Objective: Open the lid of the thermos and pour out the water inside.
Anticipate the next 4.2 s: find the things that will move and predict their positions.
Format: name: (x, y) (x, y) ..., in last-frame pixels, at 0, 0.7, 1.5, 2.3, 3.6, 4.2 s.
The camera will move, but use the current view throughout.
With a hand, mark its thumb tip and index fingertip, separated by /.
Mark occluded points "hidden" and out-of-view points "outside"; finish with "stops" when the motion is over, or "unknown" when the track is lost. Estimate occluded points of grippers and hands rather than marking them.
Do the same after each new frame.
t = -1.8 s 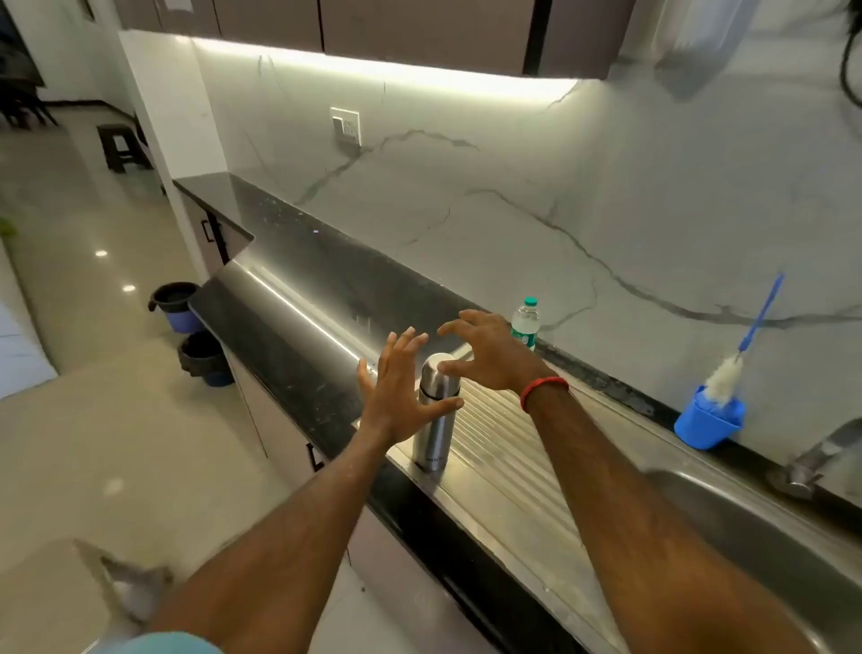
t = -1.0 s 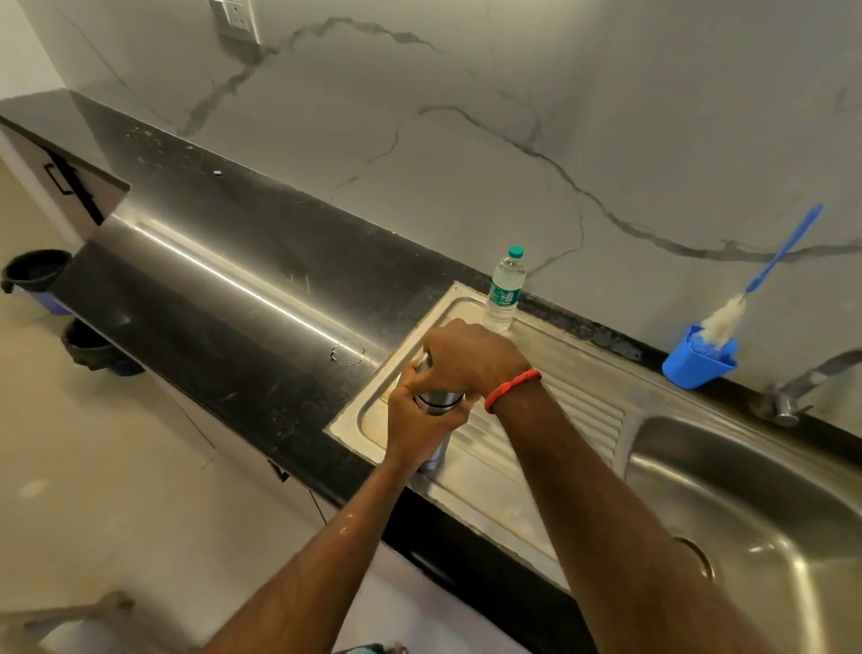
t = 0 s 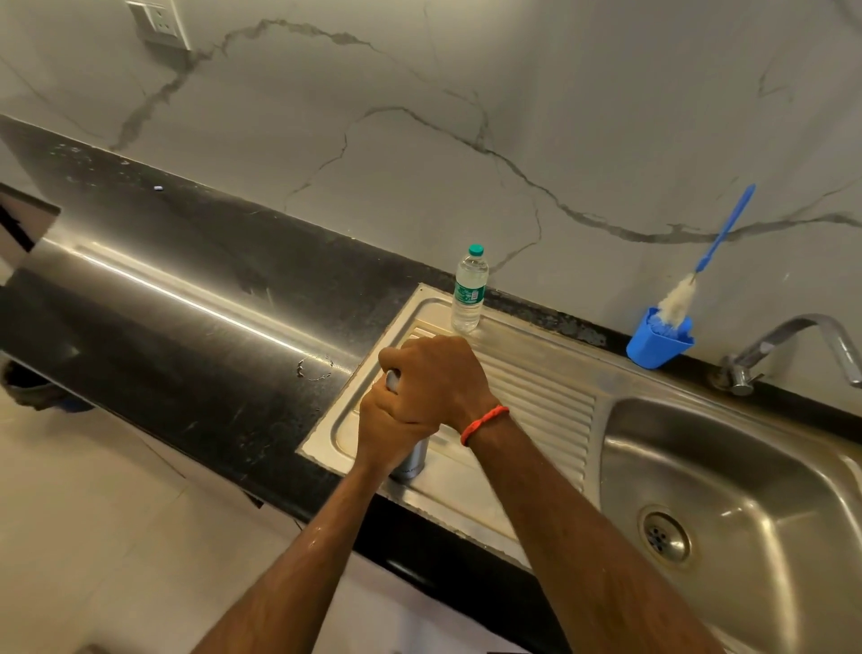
steel thermos cup lid: (400, 382) (402, 393) (404, 390) (441, 315) (455, 419) (452, 427)
left hand: (443, 413)/(422, 397) (440, 414)/(417, 380) stops
right hand: (368, 377)/(391, 370) (400, 408)/(378, 372) (379, 391)/(403, 357) (433, 326)/(436, 282) (465, 428)/(442, 400) (396, 340)/(413, 342)

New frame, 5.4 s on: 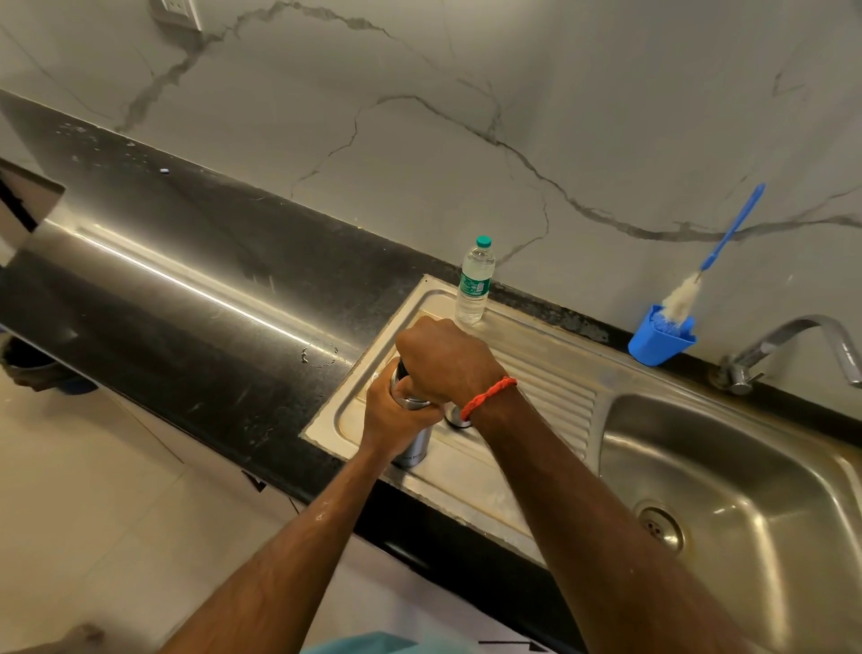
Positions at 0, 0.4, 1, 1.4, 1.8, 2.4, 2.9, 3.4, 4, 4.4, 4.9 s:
stainless steel thermos body: (411, 426) (412, 430) (411, 425) (411, 422) (411, 424) (414, 410) (415, 409) (415, 409) (414, 407) (442, 398) (554, 399)
black thermos stopper: (407, 371) (409, 380) (408, 371) (411, 366) (412, 360) (469, 334) (498, 414) (496, 421) (504, 422) stops
left hand: (447, 402)/(426, 368) (450, 411)/(427, 379) (446, 405)/(423, 368) (447, 404)/(427, 370) (448, 406)/(430, 377) (448, 406)/(426, 372) (450, 406)/(427, 369) (449, 406)/(427, 369) (446, 413)/(406, 369) (478, 401)/(437, 357) (609, 410)/(568, 348)
right hand: (399, 369)/(407, 353) (398, 386)/(390, 376) (405, 388)/(392, 356) (408, 385)/(406, 358) (401, 371)/(417, 344) (467, 360)/(449, 318) (500, 439)/(490, 401) (493, 447)/(492, 397) (421, 442)/(418, 388) (431, 425)/(438, 366) (526, 413)/(563, 343)

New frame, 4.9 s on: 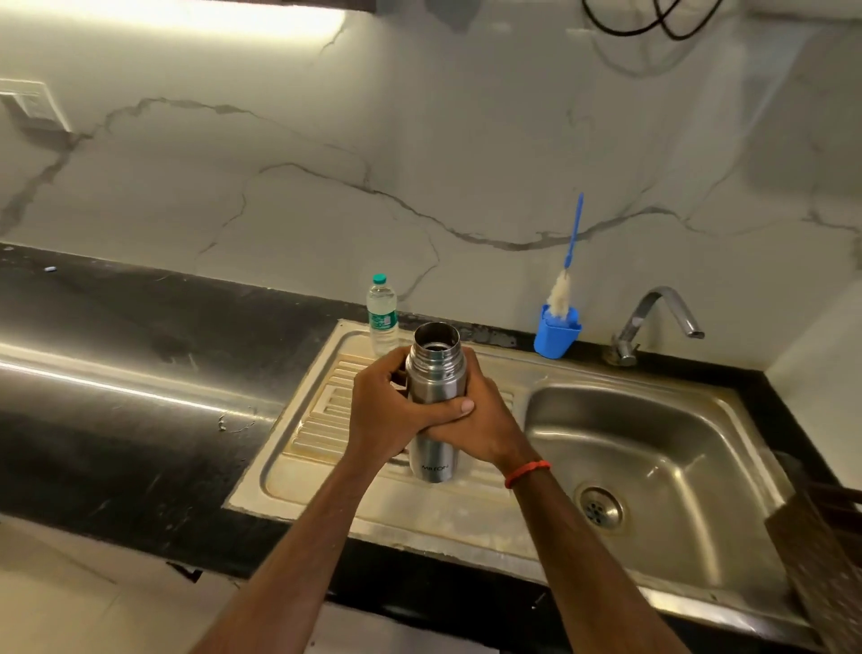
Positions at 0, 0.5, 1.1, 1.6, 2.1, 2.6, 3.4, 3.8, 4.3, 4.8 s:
stainless steel thermos body: (436, 403) (600, 415) (704, 471) (739, 450) (776, 477) (791, 521) (801, 538) (808, 536) (819, 540) (831, 559)
left hand: (474, 399)/(438, 356) (638, 416)/(605, 370) (742, 465)/(710, 424) (764, 434)/(731, 402) (699, 412)/(688, 407) (672, 433)/(657, 399) (679, 447)/(666, 409) (682, 447)/(670, 409) (679, 442)/(666, 405) (681, 448)/(668, 411)
right hand: (419, 422)/(439, 352) (568, 423)/(593, 358) (668, 465)/(700, 401) (705, 429)/(750, 376) (725, 442)/(789, 387) (734, 477)/(780, 427) (746, 491)/(781, 442) (752, 488)/(784, 441) (759, 490)/(785, 442) (769, 504)/(793, 456)

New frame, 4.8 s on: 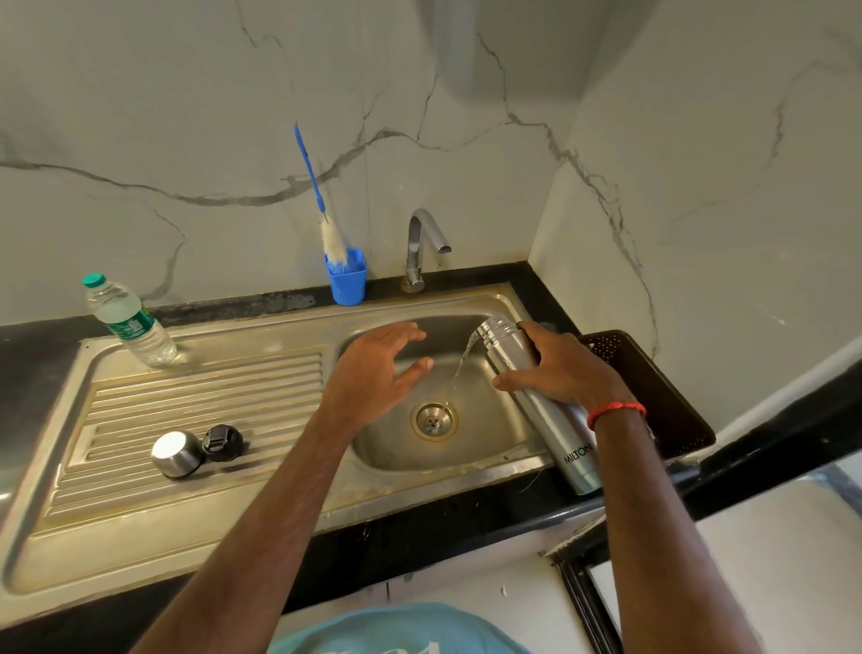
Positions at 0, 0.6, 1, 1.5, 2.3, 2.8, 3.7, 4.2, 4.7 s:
stainless steel thermos body: (541, 405) (543, 415) (551, 417) (557, 415) (559, 408) (556, 406) (548, 410) stops
right hand: (496, 382)/(513, 334) (499, 395)/(516, 345) (505, 394)/(522, 345) (506, 392)/(520, 346) (509, 386)/(522, 345) (508, 382)/(522, 343) (500, 383)/(516, 349) (497, 387)/(514, 355) (498, 389)/(512, 357)

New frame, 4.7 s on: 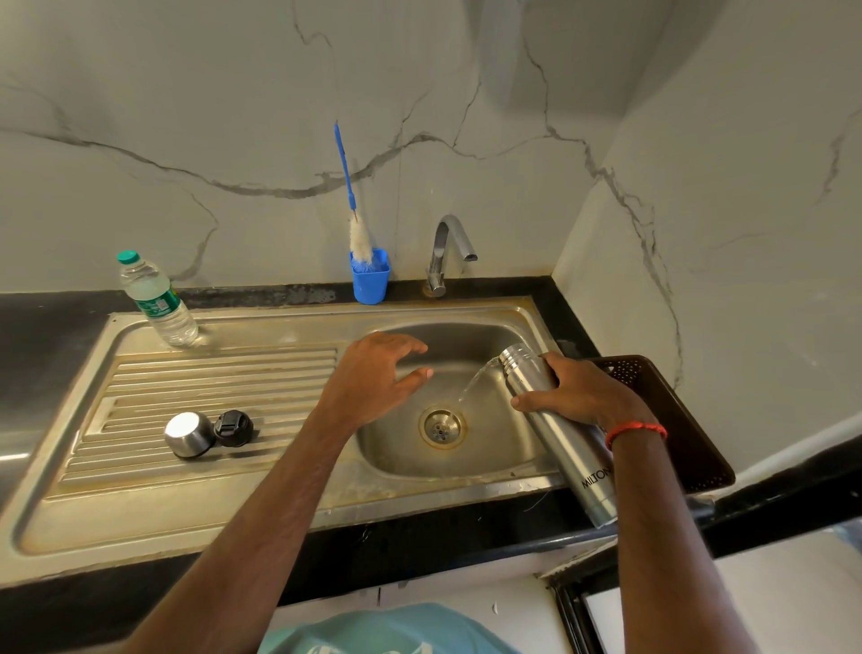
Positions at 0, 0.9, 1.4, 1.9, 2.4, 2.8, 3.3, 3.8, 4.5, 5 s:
stainless steel thermos body: (560, 432) (571, 429) (568, 427) (564, 424) (562, 421) (565, 423) (574, 425) (578, 418) (589, 398) (586, 378)
left hand: (432, 369)/(424, 344) (441, 372)/(433, 338) (439, 377)/(431, 343) (432, 376)/(426, 344) (430, 375)/(424, 342) (432, 377)/(425, 346) (438, 381)/(432, 348) (442, 385)/(437, 352) (441, 391)/(436, 358) (439, 395)/(438, 352)
right hand: (513, 404)/(530, 373) (519, 403)/(535, 366) (516, 403)/(534, 366) (513, 402)/(529, 365) (512, 400)/(526, 360) (514, 406)/(527, 366) (523, 409)/(531, 356) (525, 405)/(533, 348) (523, 396)/(526, 338) (519, 408)/(506, 351)

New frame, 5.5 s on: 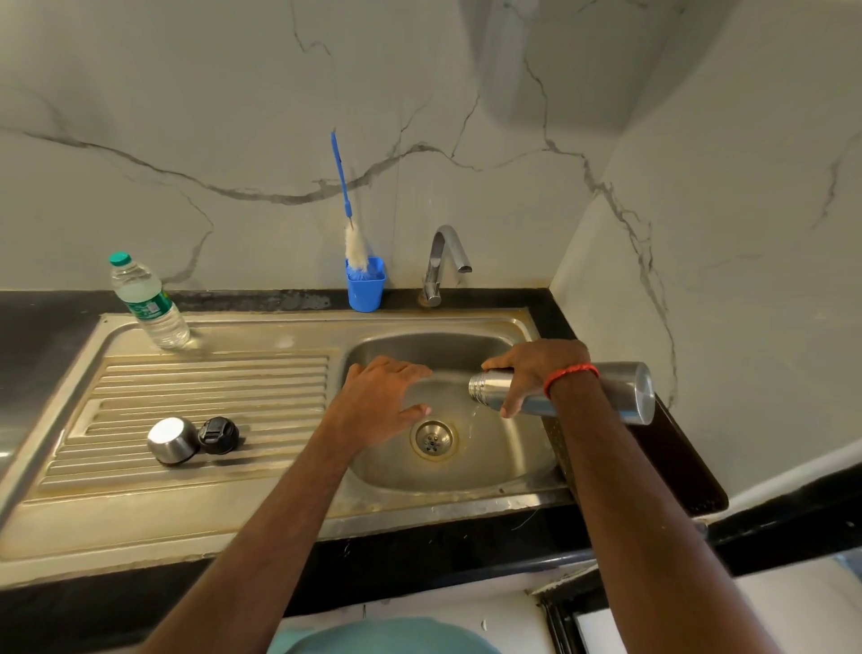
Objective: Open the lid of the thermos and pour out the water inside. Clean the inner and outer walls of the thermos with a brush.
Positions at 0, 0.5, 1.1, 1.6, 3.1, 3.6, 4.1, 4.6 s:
stainless steel thermos body: (562, 391) (504, 367) (434, 341) (360, 312) (316, 309) (336, 315) (374, 344) (398, 356)
blue and white bottle brush: (349, 214) (349, 214) (349, 214) (349, 214) (361, 155) (402, 96) (468, 83) (498, 131)
left hand: (431, 406)/(429, 364) (462, 386)/(441, 344) (456, 345)/(425, 299) (385, 305)/(347, 269) (344, 316)/(311, 274) (359, 326)/(334, 278) (404, 340)/(382, 291) (434, 352)/(410, 302)
right hand: (493, 418)/(479, 366) (464, 359)/(475, 310) (414, 320)/(423, 285) (382, 284)/(381, 271) (355, 119)/(365, 133) (409, 39)/(413, 72) outside/(483, 31) (512, 62)/(502, 105)

